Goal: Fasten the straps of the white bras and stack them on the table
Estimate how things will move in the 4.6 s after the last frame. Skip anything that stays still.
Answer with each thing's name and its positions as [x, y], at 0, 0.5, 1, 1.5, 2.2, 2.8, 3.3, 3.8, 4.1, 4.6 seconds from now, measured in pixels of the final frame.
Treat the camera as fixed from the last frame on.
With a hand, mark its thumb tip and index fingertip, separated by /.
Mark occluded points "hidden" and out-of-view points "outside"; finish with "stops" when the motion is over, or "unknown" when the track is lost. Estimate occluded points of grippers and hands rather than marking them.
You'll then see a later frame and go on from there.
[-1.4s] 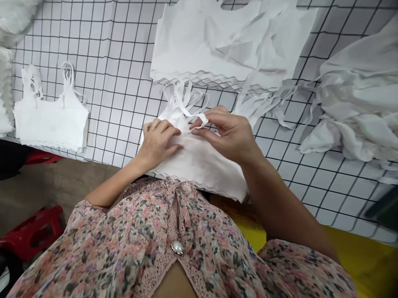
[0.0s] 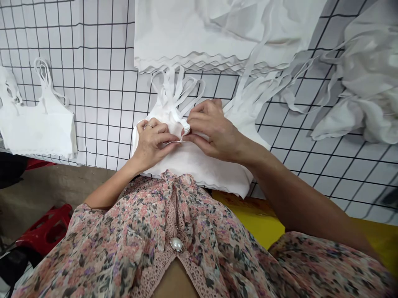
white bra: [199, 161] [197, 162] [196, 152] [193, 152] [185, 146] [197, 153] [204, 166] [205, 163] [200, 160] [199, 155]
left hand: [179, 142]/[177, 144] [178, 143]/[171, 147] [165, 146]/[157, 140] [161, 125]/[153, 123] [235, 64]/[235, 65] [241, 96]/[240, 100] [260, 137]/[231, 123] [233, 138]/[227, 135] [211, 143]/[206, 143] [213, 147]/[211, 153]
right hand: [182, 135]/[188, 140] [175, 134]/[174, 136] [209, 78]/[199, 55] [259, 129]/[254, 115] [246, 6]/[248, 19] [268, 68]/[248, 80] [234, 127]/[224, 128] [252, 135]/[243, 138] [239, 146]/[232, 151] [217, 156]/[215, 157]

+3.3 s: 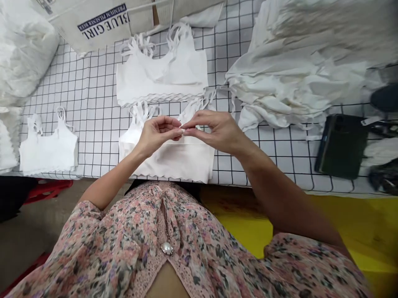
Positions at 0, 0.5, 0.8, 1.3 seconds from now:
left hand: [189, 131]/[179, 128] [187, 139]/[184, 138] [182, 149]/[178, 149] [182, 151]/[183, 156]
right hand: [182, 131]/[178, 133] [193, 133]/[190, 137] [192, 143]/[191, 148] [187, 157]/[186, 159]

